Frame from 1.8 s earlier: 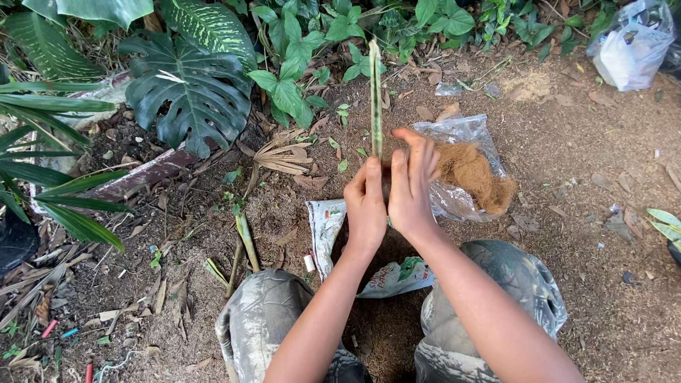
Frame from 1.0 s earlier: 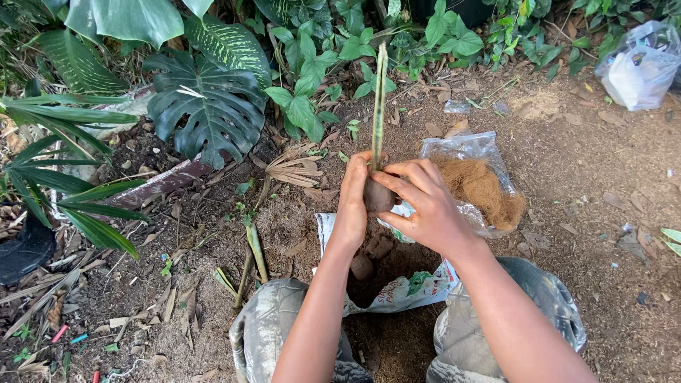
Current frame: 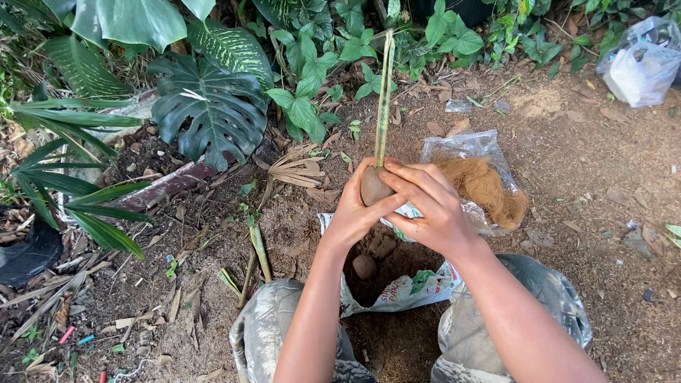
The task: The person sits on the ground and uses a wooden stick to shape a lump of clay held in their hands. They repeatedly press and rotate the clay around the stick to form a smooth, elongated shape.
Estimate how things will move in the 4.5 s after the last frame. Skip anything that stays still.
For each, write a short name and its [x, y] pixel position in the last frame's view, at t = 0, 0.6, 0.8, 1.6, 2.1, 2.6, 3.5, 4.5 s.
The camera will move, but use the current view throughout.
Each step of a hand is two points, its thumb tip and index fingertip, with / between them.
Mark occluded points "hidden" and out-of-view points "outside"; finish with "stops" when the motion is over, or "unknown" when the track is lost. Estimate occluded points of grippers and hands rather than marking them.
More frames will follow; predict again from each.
brown clay lump: [376, 186] [377, 187] [375, 185] [376, 195] [369, 201] [365, 199] [409, 200] [379, 202]
pale green plant stalk: [384, 99] [377, 97] [373, 92] [353, 102] [353, 108] [342, 112] [402, 120] [359, 123]
left hand: [400, 197]/[391, 166] [405, 195]/[390, 163] [403, 193]/[389, 163] [361, 165]/[383, 158] [343, 158]/[374, 158] [336, 153]/[378, 162] [397, 180]/[387, 141] [348, 162]/[388, 182]
right hand: [389, 209]/[386, 173] [388, 205]/[383, 172] [390, 210]/[384, 171] [374, 225]/[374, 174] [370, 229]/[364, 177] [373, 225]/[364, 177] [435, 158]/[395, 176] [379, 205]/[387, 153]

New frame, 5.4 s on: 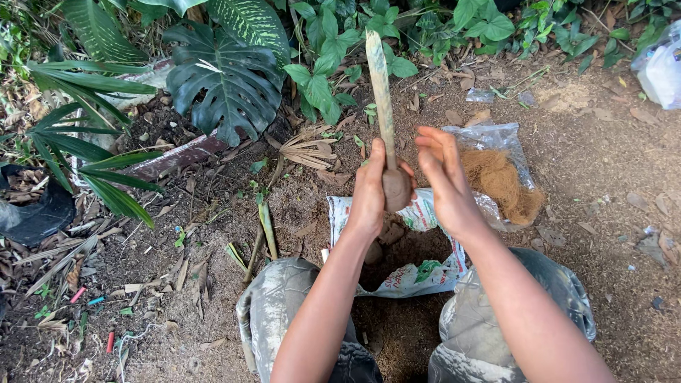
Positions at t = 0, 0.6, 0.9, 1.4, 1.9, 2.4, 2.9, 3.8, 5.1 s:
brown clay lump: [396, 189] [412, 195] [413, 193] [392, 190] [388, 185] [386, 182] [398, 185] [397, 189] [392, 185]
pale green plant stalk: [381, 99] [415, 108] [411, 108] [383, 98] [378, 89] [378, 83] [394, 88] [396, 95] [401, 115]
left hand: [371, 145]/[406, 174] [391, 156]/[390, 139] [391, 156]/[413, 152] [366, 147]/[396, 178] [359, 140]/[400, 154] [355, 140]/[389, 153] [386, 147]/[409, 158] [397, 181]/[403, 163] [410, 168]/[414, 170]
right hand: [425, 152]/[418, 130] [435, 150]/[406, 169] [436, 153]/[405, 155] [407, 171]/[411, 132] [384, 216]/[388, 163] [389, 212]/[383, 160] [388, 216]/[398, 157] [389, 229]/[386, 166] [423, 149]/[393, 149]

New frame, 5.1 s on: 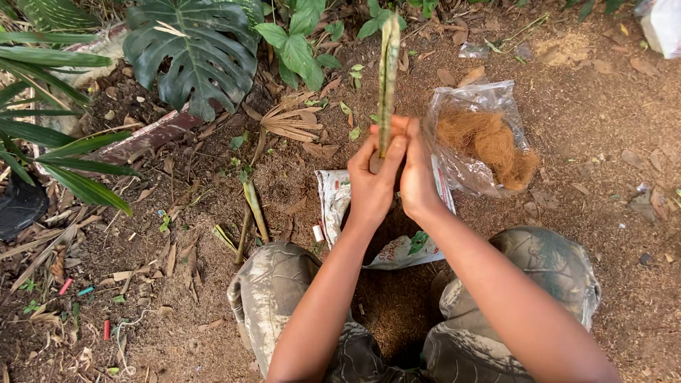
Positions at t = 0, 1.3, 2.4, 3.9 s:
brown clay lump: [381, 163] [368, 171] [374, 168] [386, 178]
pale green plant stalk: [387, 83] [345, 77] [360, 81] [362, 82]
left hand: [400, 143]/[404, 145] [328, 125]/[370, 127] [343, 119]/[384, 127] [363, 151]/[387, 125]
right hand: [414, 121]/[381, 122] [369, 191]/[365, 136] [376, 198]/[367, 143] [411, 143]/[377, 134]

